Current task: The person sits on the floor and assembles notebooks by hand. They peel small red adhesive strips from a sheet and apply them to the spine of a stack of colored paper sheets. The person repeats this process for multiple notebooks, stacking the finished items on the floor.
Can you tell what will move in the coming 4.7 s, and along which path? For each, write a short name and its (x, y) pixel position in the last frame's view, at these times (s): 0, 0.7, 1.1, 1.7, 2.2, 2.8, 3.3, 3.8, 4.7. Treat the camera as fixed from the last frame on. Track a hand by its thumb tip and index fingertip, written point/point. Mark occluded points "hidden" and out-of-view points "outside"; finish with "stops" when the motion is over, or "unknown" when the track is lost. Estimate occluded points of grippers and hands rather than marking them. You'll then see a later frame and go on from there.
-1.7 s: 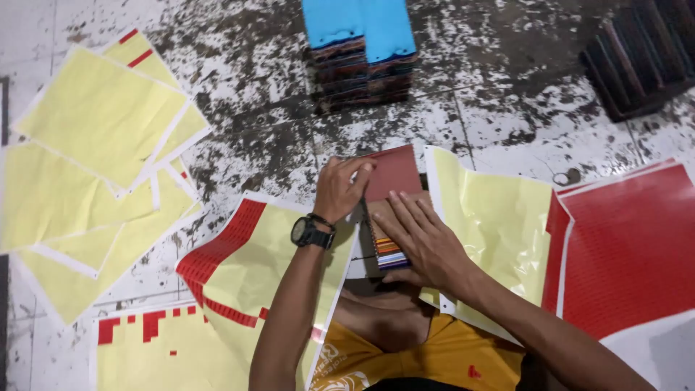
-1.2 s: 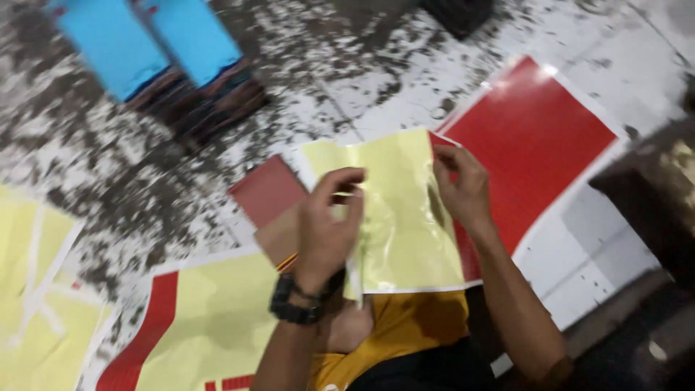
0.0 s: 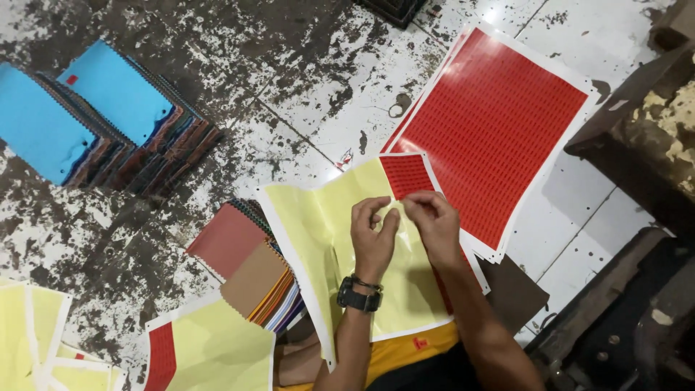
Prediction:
bunch of small red stickers: hidden (387, 194) (384, 189) (376, 189) (372, 180) (376, 180) (361, 179) (356, 184) (357, 191)
left hand: (398, 211)/(389, 200) (390, 203)/(384, 195) (395, 201)/(375, 181) (386, 201)/(365, 182) (386, 197)/(361, 173) (392, 195)/(359, 168) (364, 183)/(340, 169) (337, 183)/(329, 171) (343, 191)/(336, 180)
right hand: (402, 204)/(405, 196) (399, 200)/(408, 195) (418, 192)/(404, 192) (398, 195)/(404, 189) (393, 188)/(404, 181) (409, 194)/(405, 176) (389, 186)/(396, 183) (396, 179)/(405, 171) (395, 180)/(402, 176)

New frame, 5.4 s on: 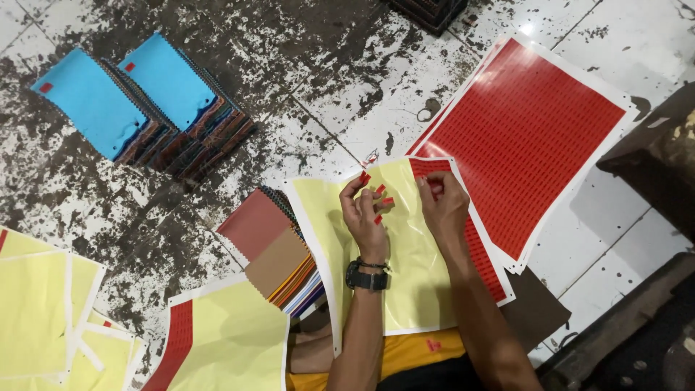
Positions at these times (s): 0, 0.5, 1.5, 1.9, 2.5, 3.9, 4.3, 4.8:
stack of multicolored swatches: (271, 251) (271, 251) (271, 251) (271, 251) (271, 251) (288, 247) stops
bunch of small red stickers: (379, 192) (376, 193) (376, 193) (378, 192) (282, 236) hidden hidden (203, 239)
left hand: (365, 192)/(361, 181) (363, 193)/(359, 182) (364, 192)/(359, 182) (361, 190)/(359, 179) (261, 242)/(289, 226) (225, 254)/(226, 243) (228, 243)/(228, 232) (214, 258)/(195, 232)
right hand: (420, 182)/(428, 178) (421, 183)/(426, 180) (420, 185)/(422, 182) (431, 178)/(431, 178) (355, 219)/(355, 201) (239, 226)/(242, 222) (248, 215)/(235, 205) (238, 227)/(246, 223)

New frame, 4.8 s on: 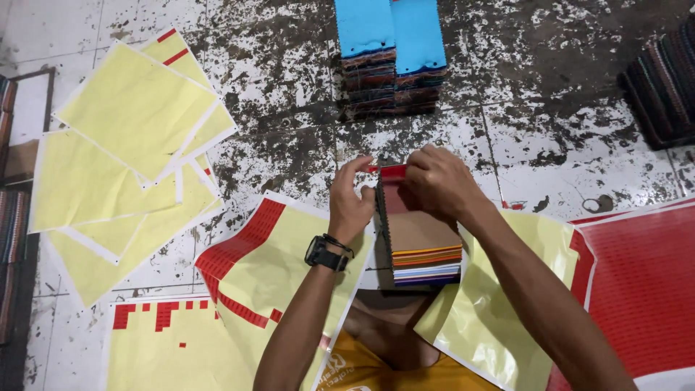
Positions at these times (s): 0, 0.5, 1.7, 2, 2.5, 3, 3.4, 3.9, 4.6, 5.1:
bunch of small red stickers: (370, 169) hidden hidden (361, 201) (363, 214) hidden hidden hidden (358, 200) hidden
left hand: (363, 189)/(372, 159) (370, 191)/(380, 163) (378, 186)/(390, 176) (359, 182)/(362, 156) (371, 181)/(375, 161) (361, 185)/(374, 170) (358, 186)/(376, 172) (370, 188)/(386, 178) (360, 180)/(359, 154) (365, 180)/(376, 159)
right hand: (401, 180)/(407, 182) (397, 183)/(395, 181) (402, 171)/(405, 171) (407, 205)/(405, 203) (395, 185)/(395, 183) (398, 176)/(398, 176) (398, 175)/(399, 176) (402, 181)/(404, 170) (397, 186)/(394, 180) (399, 180)/(398, 180)

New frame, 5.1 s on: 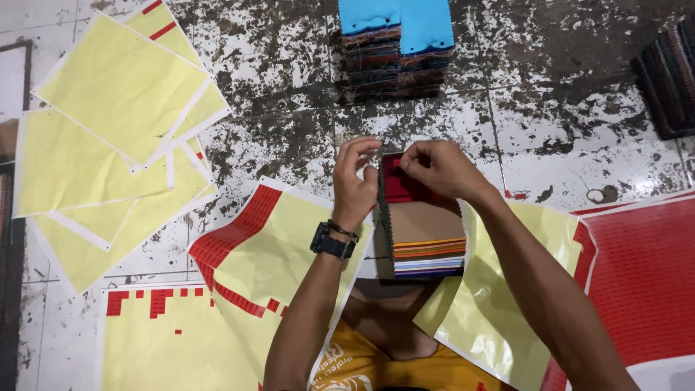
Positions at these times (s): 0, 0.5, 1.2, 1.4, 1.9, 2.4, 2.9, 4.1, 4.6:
left hand: (367, 168)/(380, 145) (365, 187)/(379, 168) (372, 176)/(386, 167) (379, 175)/(392, 164) (370, 179)/(387, 163) (370, 180)/(385, 167) (374, 181)/(384, 154) (394, 175)/(387, 162) (395, 174)/(393, 169)
right hand: (403, 168)/(402, 167) (401, 167)/(398, 166) (399, 165)/(400, 166) (403, 171)/(402, 169) (407, 160)/(410, 157) (416, 193)/(412, 183) (409, 168)/(407, 168) (414, 170)/(415, 162) (406, 167)/(405, 161)

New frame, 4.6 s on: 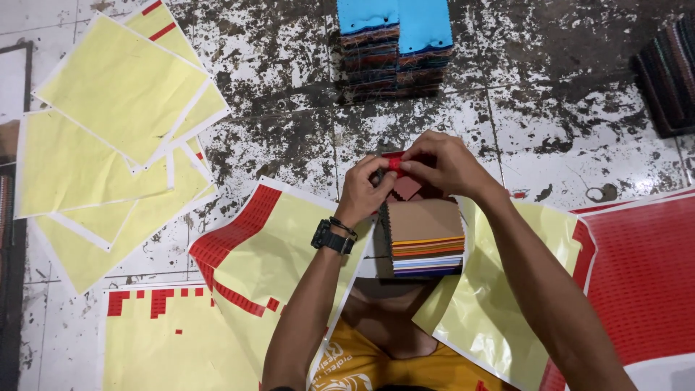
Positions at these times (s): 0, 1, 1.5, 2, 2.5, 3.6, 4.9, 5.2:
bunch of small red stickers: hidden hidden hidden (376, 195) (374, 201) hidden (373, 141) (370, 190)
left hand: (394, 173)/(392, 169) (387, 167)/(392, 157) (393, 167)/(385, 157) (391, 164)/(389, 162) (389, 164)/(386, 162) (384, 166)/(383, 163) (389, 161)/(372, 139) (376, 157)/(366, 137)
right hand: (405, 167)/(404, 161) (408, 166)/(407, 150) (407, 172)/(408, 151) (398, 173)/(404, 150) (400, 169)/(404, 153) (401, 174)/(398, 154) (405, 160)/(402, 150) (405, 194)/(403, 174)

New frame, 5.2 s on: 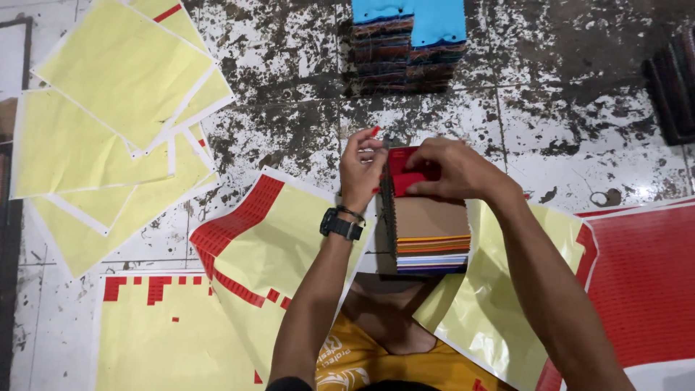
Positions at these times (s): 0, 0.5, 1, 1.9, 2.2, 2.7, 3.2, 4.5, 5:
bunch of small red stickers: (376, 185) (370, 182) (370, 182) (376, 202) (375, 204) hidden hidden (364, 188) (364, 185)
left hand: (383, 152)/(374, 131) (374, 161)/(373, 143) (375, 160)/(376, 145) (381, 171)/(391, 164) (380, 173)/(392, 165) (378, 166)/(383, 147) (396, 157)/(388, 140) (376, 160)/(376, 148) (376, 155)/(376, 146)
right hand: (412, 190)/(410, 170) (417, 157)/(417, 157) (413, 162)/(413, 160) (405, 164)/(402, 164) (405, 168)/(403, 166) (405, 158)/(402, 161) (413, 161)/(410, 147) (412, 192)/(422, 183) (417, 145)/(429, 157)

